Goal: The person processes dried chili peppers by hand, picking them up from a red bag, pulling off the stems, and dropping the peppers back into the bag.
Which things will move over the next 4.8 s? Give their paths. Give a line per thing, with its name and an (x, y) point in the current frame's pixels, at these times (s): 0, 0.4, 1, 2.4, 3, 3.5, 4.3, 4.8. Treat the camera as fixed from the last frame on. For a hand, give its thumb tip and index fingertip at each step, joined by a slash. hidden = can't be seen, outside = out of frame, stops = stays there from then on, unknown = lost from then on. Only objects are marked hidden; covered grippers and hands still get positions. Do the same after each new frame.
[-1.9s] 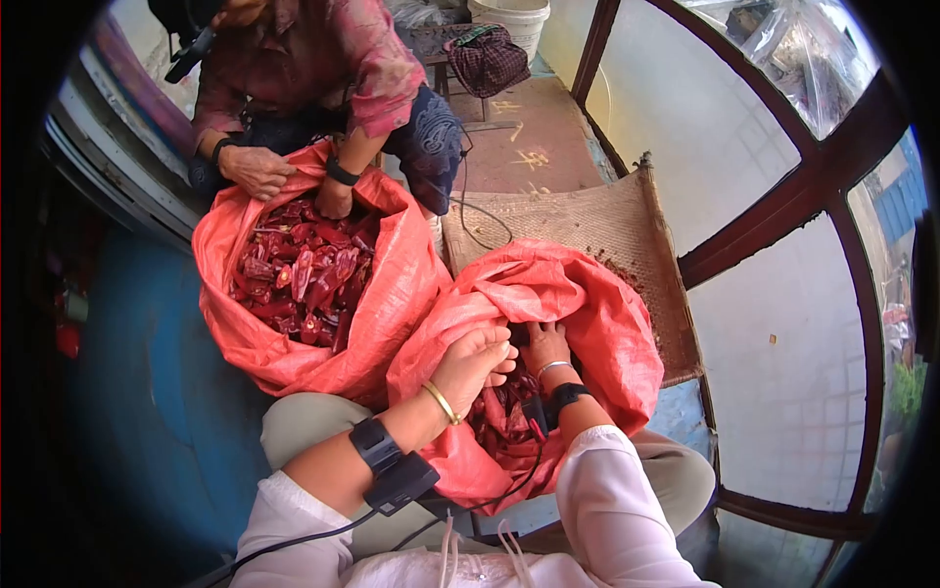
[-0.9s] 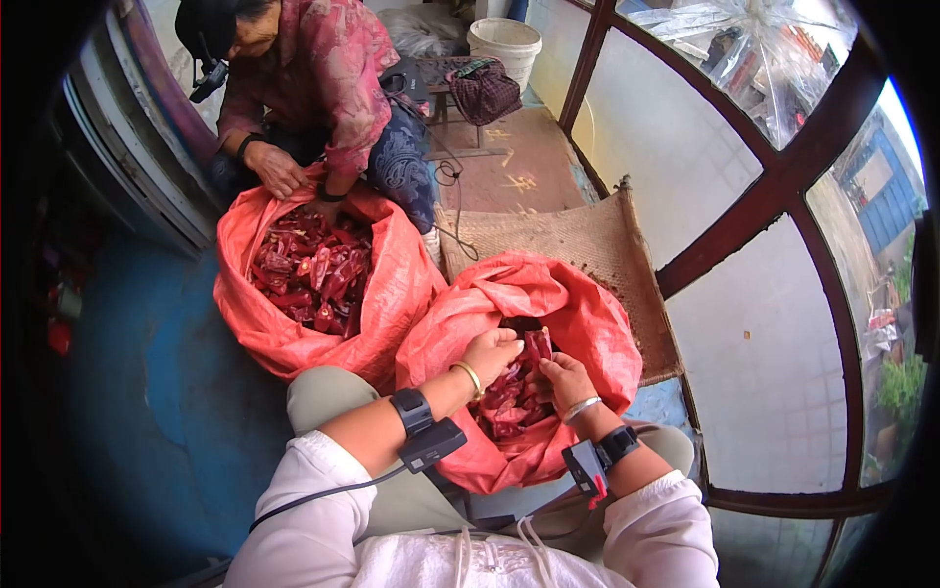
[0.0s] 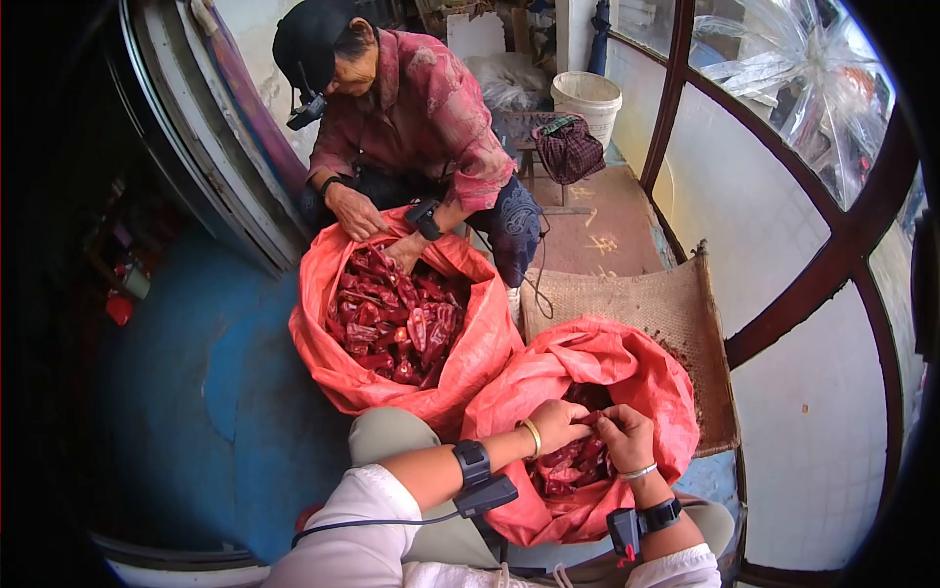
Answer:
dried red chili pepper: (590, 420) (592, 417) (503, 329) hidden hidden hidden hidden hidden
left hand: (589, 431)/(581, 423) (583, 430)/(580, 429) (509, 333)/(514, 335) (573, 394)/(574, 401) (563, 400)/(567, 402) (572, 410)/(573, 408) (589, 435)/(592, 427) (579, 430)/(592, 422)
right hand: (601, 420)/(602, 417) (615, 406)/(608, 415) (603, 411)/(600, 421) (607, 432)/(612, 424) (605, 441)/(607, 439) (592, 444)/(593, 443) (605, 431)/(609, 416) (605, 431)/(609, 423)

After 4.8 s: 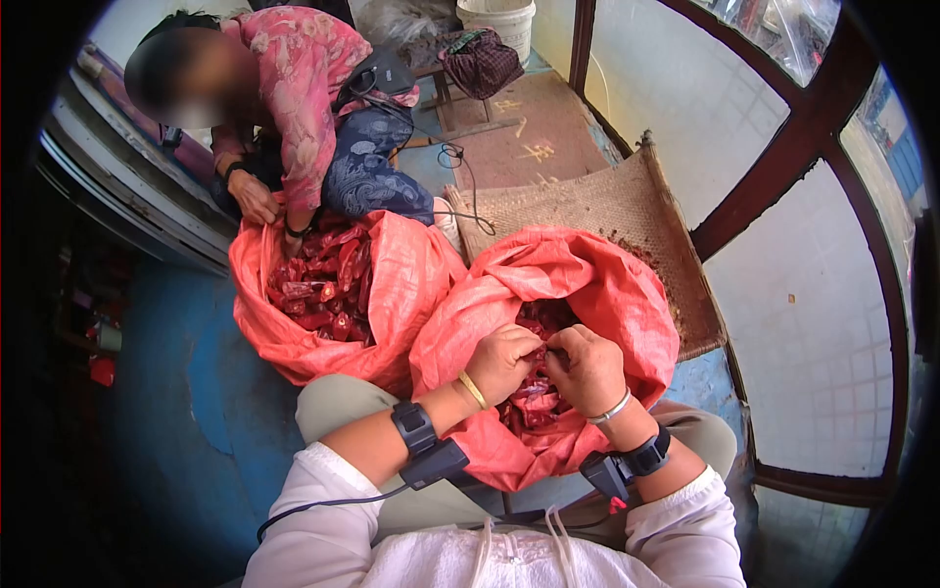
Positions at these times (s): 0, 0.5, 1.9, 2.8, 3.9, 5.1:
wide dark red dried chili pepper: hidden hidden hidden (549, 342) (518, 324) (520, 335)
left hand: (527, 357)/(540, 345) (526, 355)/(530, 341) (446, 279)/(471, 290) (533, 355)/(533, 339) (520, 319)/(524, 318) (525, 332)/(530, 345)
right hand: (554, 355)/(556, 346) (548, 350)/(552, 349) (569, 368)/(566, 366) (549, 354)/(542, 344) (546, 351)/(557, 348) (546, 343)/(548, 349)

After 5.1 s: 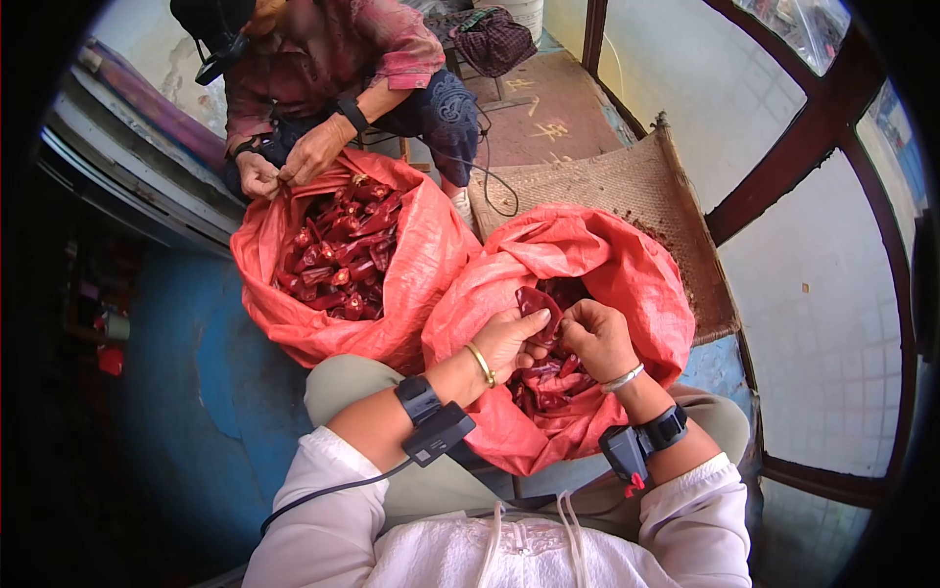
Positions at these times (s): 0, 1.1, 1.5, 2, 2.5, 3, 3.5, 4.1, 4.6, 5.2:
wide dark red dried chili pepper: (539, 313) (362, 229) hidden hidden hidden hidden hidden hidden hidden hidden
dried red chili pepper: hidden hidden hidden hidden (531, 322) (541, 343) (531, 312) hidden hidden hidden
left hand: (544, 309)/(550, 323) (347, 232)/(362, 232) (308, 243)/(328, 236) (502, 306)/(510, 311) (538, 339)/(534, 304) (550, 352)/(541, 341) (534, 328)/(525, 316) (342, 245)/(374, 238) (521, 322)/(522, 314) (550, 339)/(557, 322)
right hand: (566, 322)/(567, 328) (588, 332)/(592, 330) (570, 363)/(560, 355) (558, 351)/(559, 332) (540, 367)/(537, 338) (551, 346)/(554, 335) (581, 293)/(577, 302) (532, 360)/(532, 356) (539, 332)/(544, 318) (561, 333)/(565, 311)

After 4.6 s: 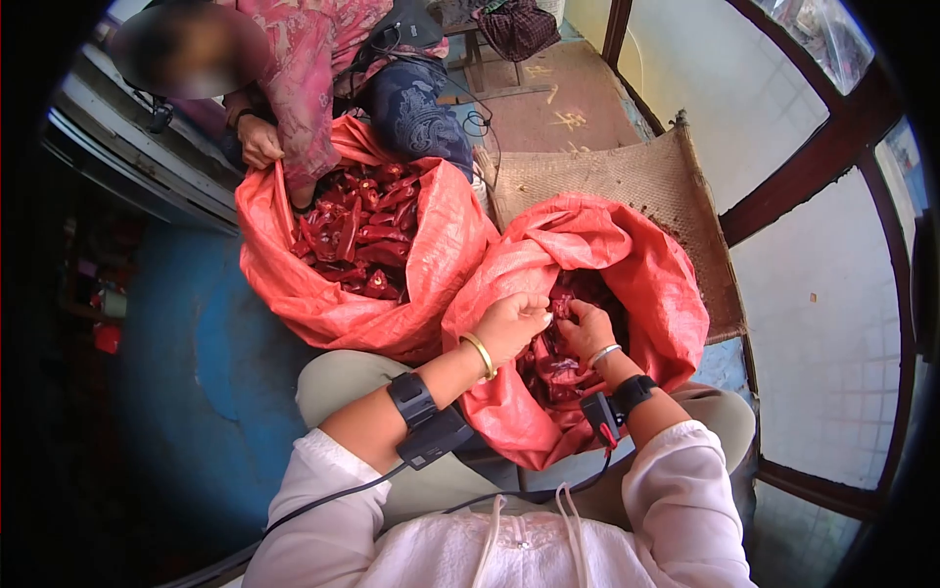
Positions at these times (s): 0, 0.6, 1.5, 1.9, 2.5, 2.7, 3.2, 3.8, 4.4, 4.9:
dried red chili pepper: (561, 309) (580, 319) (578, 294) (474, 228) (371, 246) hidden hidden hidden hidden hidden
left hand: (549, 314)/(548, 305) (578, 332)/(585, 315) (568, 314)/(566, 320) (481, 247)/(491, 249) (371, 253)/(383, 245) (356, 252)/(370, 242) (389, 231)/(373, 220) (594, 323)/(591, 313) (575, 312)/(578, 307) (593, 321)/(593, 320)
right hand: (561, 323)/(566, 309) (593, 327)/(597, 304) (620, 298)/(614, 297) (614, 299)/(608, 297) (609, 306)/(602, 303) (610, 307)/(605, 308) (630, 309)/(624, 307) (610, 358)/(611, 344) (576, 357)/(580, 340) (586, 350)/(589, 328)

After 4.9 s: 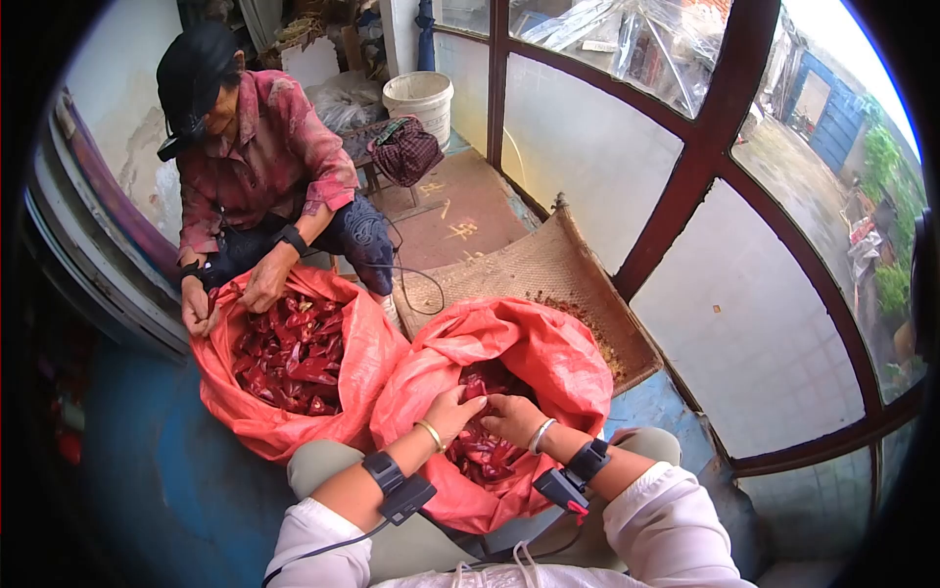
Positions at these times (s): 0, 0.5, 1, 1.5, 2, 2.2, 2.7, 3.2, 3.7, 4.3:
dried red chili pepper: (474, 390) (480, 408) (482, 411) (479, 405) hidden hidden hidden hidden hidden hidden
left hand: (483, 398)/(486, 398) (489, 419)/(490, 415) (493, 427)/(488, 401) (472, 408)/(472, 413) (296, 343)/(308, 342) (299, 340)/(312, 339) (437, 379)/(448, 385) (448, 395)/(455, 395) (446, 386)/(452, 384) (474, 416)/(473, 414)
right hand: (485, 422)/(485, 405) (495, 406)/(500, 395) (498, 393)/(506, 392) (488, 376)/(499, 390) (497, 377)/(503, 390) (514, 390)/(516, 394) (544, 392)/(546, 384) (552, 406)/(563, 378) (505, 420)/(509, 412) (482, 418)/(487, 419)

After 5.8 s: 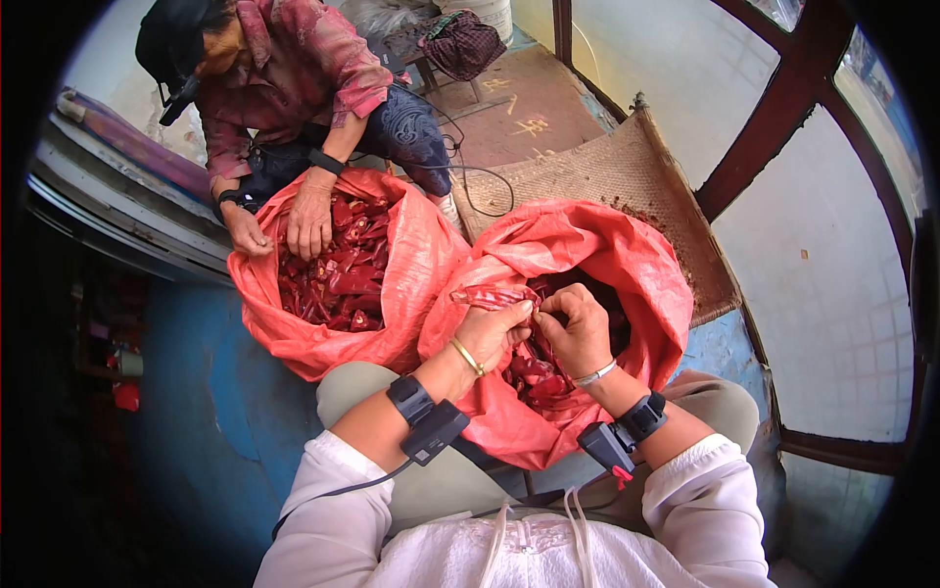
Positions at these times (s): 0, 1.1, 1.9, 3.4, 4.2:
left hand: (525, 304)/(528, 301) (523, 301)/(524, 300) (530, 305)/(526, 293) (534, 304)/(526, 289) (364, 234)/(380, 230)

